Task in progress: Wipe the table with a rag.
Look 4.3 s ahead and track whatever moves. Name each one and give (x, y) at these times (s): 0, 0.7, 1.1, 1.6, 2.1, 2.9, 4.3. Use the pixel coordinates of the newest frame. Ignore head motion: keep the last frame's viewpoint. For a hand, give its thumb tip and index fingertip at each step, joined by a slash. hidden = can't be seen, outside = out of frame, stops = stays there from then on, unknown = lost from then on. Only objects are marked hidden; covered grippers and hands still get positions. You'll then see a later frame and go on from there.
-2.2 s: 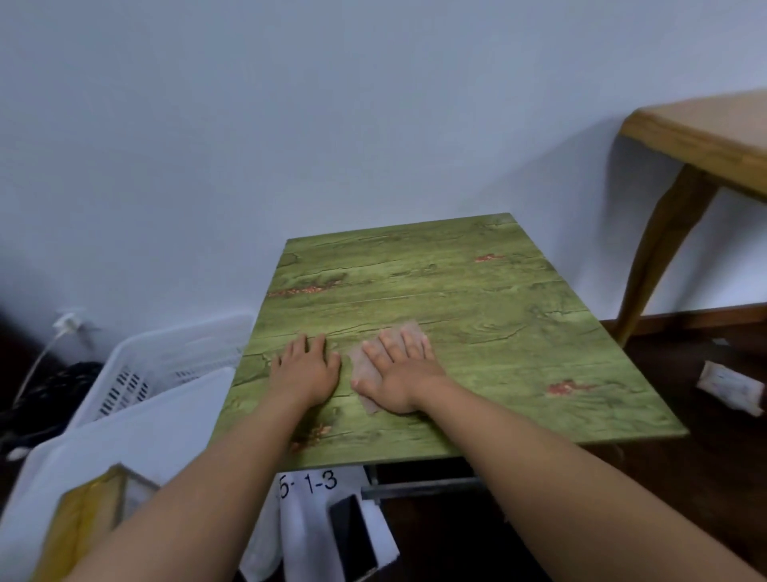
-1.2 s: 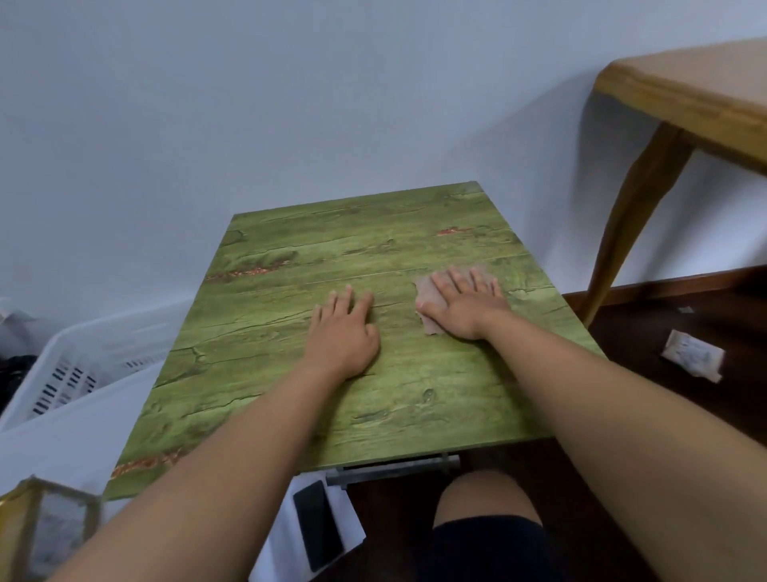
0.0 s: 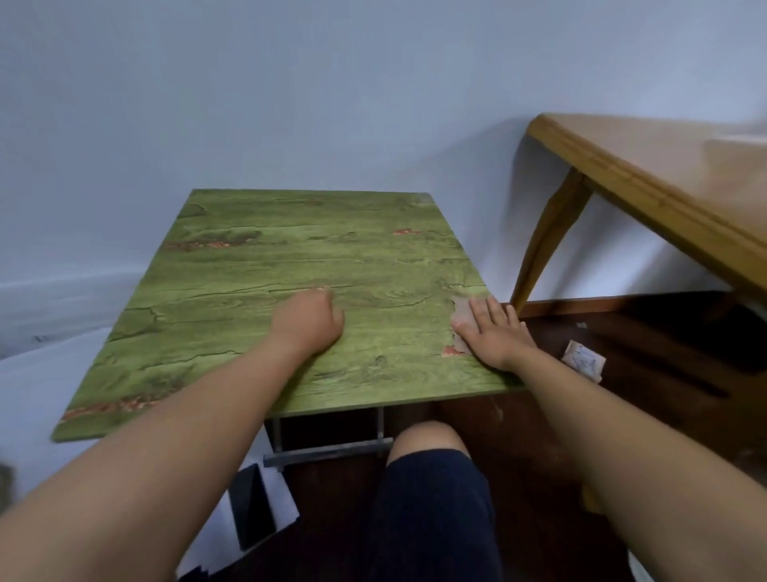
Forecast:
small beige rag: (476, 324) (457, 360) (331, 367) (182, 393) (110, 391) outside hidden
left hand: (336, 305)/(327, 307) (270, 330)/(260, 319) (125, 354)/(118, 338) (50, 357)/(108, 371) outside/(61, 384) outside outside
right hand: (456, 322)/(473, 299) (423, 361)/(445, 328) (291, 377)/(317, 332) (127, 412)/(163, 355) (51, 434)/(77, 372) outside outside/(28, 477)

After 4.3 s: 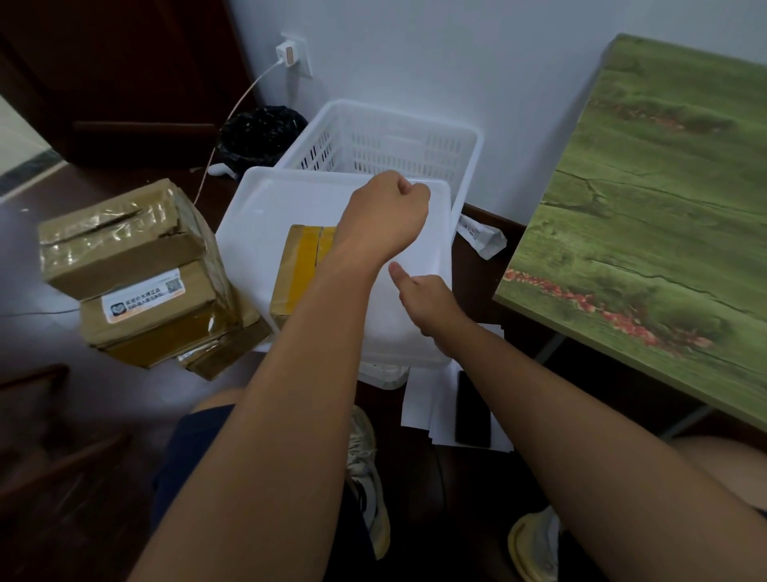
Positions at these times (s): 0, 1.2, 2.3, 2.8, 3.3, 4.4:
left hand: (416, 183)/(416, 193) (422, 186)/(419, 203) (397, 188)/(380, 211) (355, 124)/(372, 165) (343, 107)/(367, 151) (358, 90)/(385, 134)
right hand: (394, 260)/(405, 301) (378, 270)/(397, 303) (398, 277)/(411, 281) (390, 230)/(410, 234) (390, 217)/(400, 229) (388, 172)/(404, 149)

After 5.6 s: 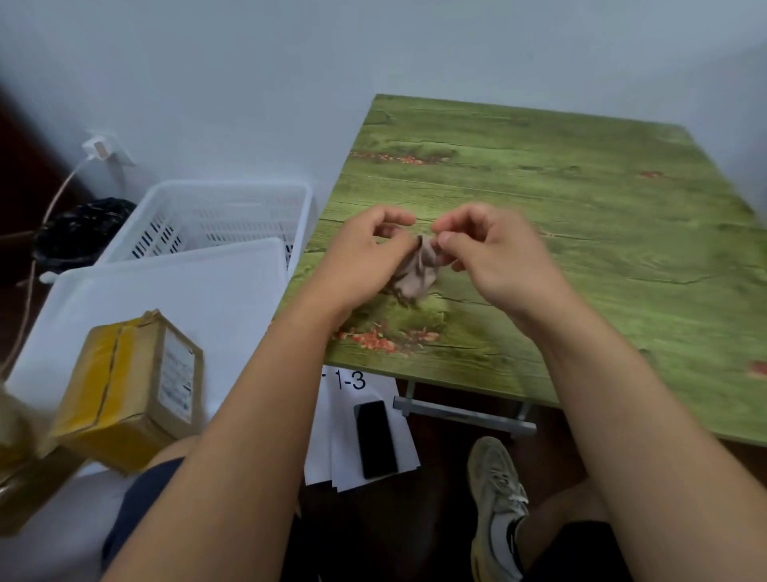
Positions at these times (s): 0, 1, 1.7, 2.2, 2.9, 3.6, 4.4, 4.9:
small beige rag: (416, 269) (416, 259) (416, 238) (391, 273) (377, 276) (386, 264) (354, 319) (485, 273)
left hand: (409, 233)/(417, 216) (378, 193)/(383, 203) (373, 219)/(379, 237) (380, 260)/(385, 236) (363, 268)/(339, 204) (306, 228)/(306, 225) (290, 195)/(310, 223) (315, 196)/(326, 212)
right hand: (438, 236)/(429, 229) (428, 218)/(434, 212) (448, 246)/(439, 258) (402, 252)/(398, 228) (424, 199)/(396, 219) (353, 256)/(367, 218) (310, 325)/(320, 269) (442, 268)/(463, 231)

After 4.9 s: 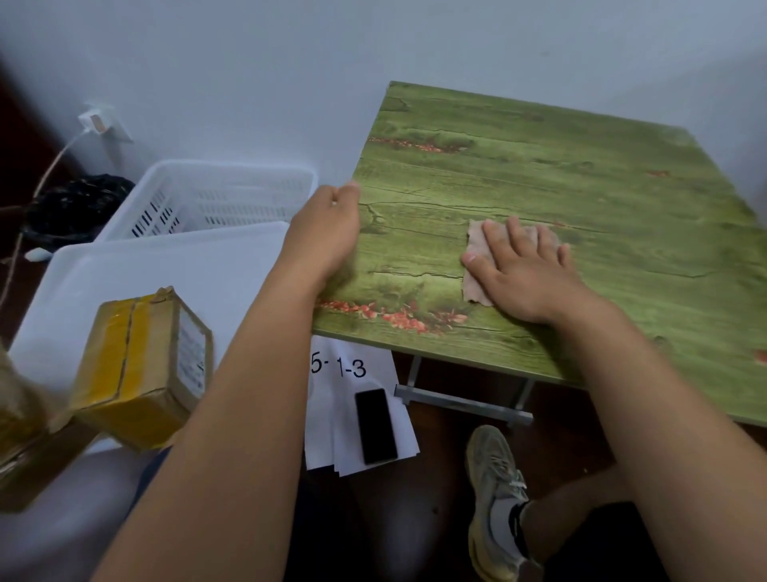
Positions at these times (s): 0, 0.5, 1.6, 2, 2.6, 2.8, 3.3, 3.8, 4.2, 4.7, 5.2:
small beige rag: (508, 260) (378, 277) (586, 285) (587, 340) (570, 336) (638, 304) (679, 342) (662, 344) (634, 335) (659, 331) (684, 326)
left hand: (349, 176)/(354, 193) (317, 168)/(331, 188) (444, 238)/(419, 203) (445, 239)/(420, 205) (440, 235)/(420, 205) (450, 238)/(420, 206) (462, 242)/(450, 206) (527, 260)/(481, 232) (532, 261)/(499, 225) stops
right hand: (467, 253)/(486, 219) (328, 278)/(342, 228) (526, 266)/(557, 239) (536, 342)/(530, 289) (537, 331)/(518, 284) (596, 292)/(595, 256) (634, 330)/(628, 285) (617, 332)/(610, 287) (591, 327)/(583, 281) (616, 323)/(609, 280) (638, 309)/(639, 276)

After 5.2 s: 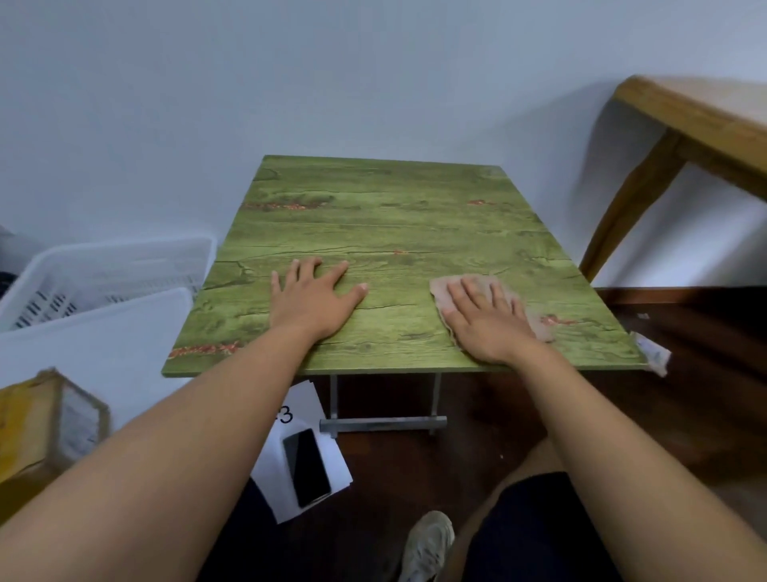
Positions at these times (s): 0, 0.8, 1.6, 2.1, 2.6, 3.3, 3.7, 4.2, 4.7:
small beige rag: (484, 311) (554, 313) (525, 291) (487, 258) (517, 252) (440, 260) (442, 264) (406, 271) (356, 284)
left hand: (367, 283)/(345, 261) (369, 282)/(347, 261) (369, 282)/(347, 259) (368, 281)/(348, 258) (370, 280)/(347, 256) (368, 281)/(348, 258) (343, 271)/(339, 259) (318, 261)/(312, 245) (261, 248)/(259, 236)
right hand: (449, 305)/(454, 280) (527, 301)/(534, 281) (492, 281)/(499, 264) (459, 255)/(466, 238) (489, 247)/(496, 233) (411, 257)/(416, 238) (414, 265)/(416, 244) (379, 274)/(376, 250) (327, 289)/(322, 261)

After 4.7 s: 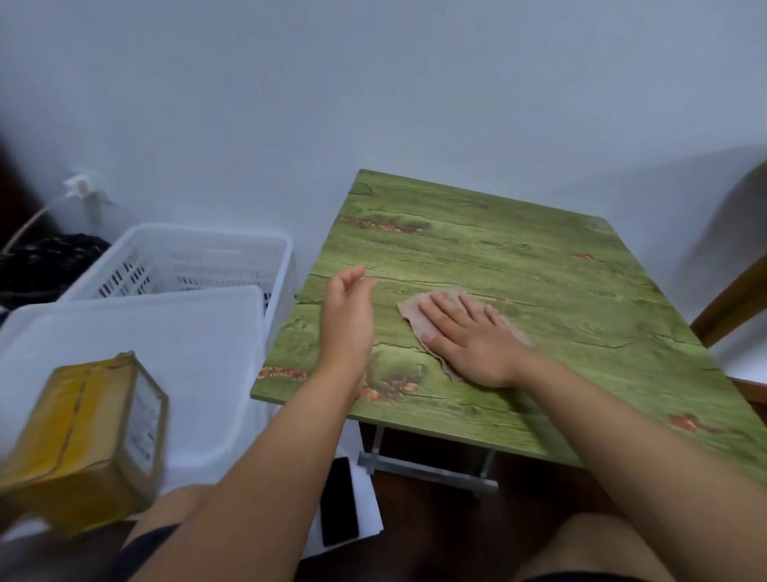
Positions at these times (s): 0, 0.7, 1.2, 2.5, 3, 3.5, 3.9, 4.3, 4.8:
small beige rag: (455, 330) (422, 283) (402, 283) (365, 237) (373, 218) (369, 206) (381, 212) (368, 207) (370, 199)
left hand: (371, 275)/(370, 261) (288, 265)/(309, 291) (276, 251)/(319, 290) (284, 203)/(313, 233) (287, 190)/(317, 221) (308, 187)/(327, 216) (321, 190)/(332, 211) (303, 183)/(331, 210) (306, 190)/(336, 206)
right hand: (425, 330)/(420, 296) (390, 279)/(400, 257) (374, 282)/(377, 257) (339, 236)/(344, 218) (350, 213)/(358, 200) (349, 202)/(355, 190) (364, 208)/(366, 194) (349, 202)/(351, 188) (353, 195)/(359, 183)

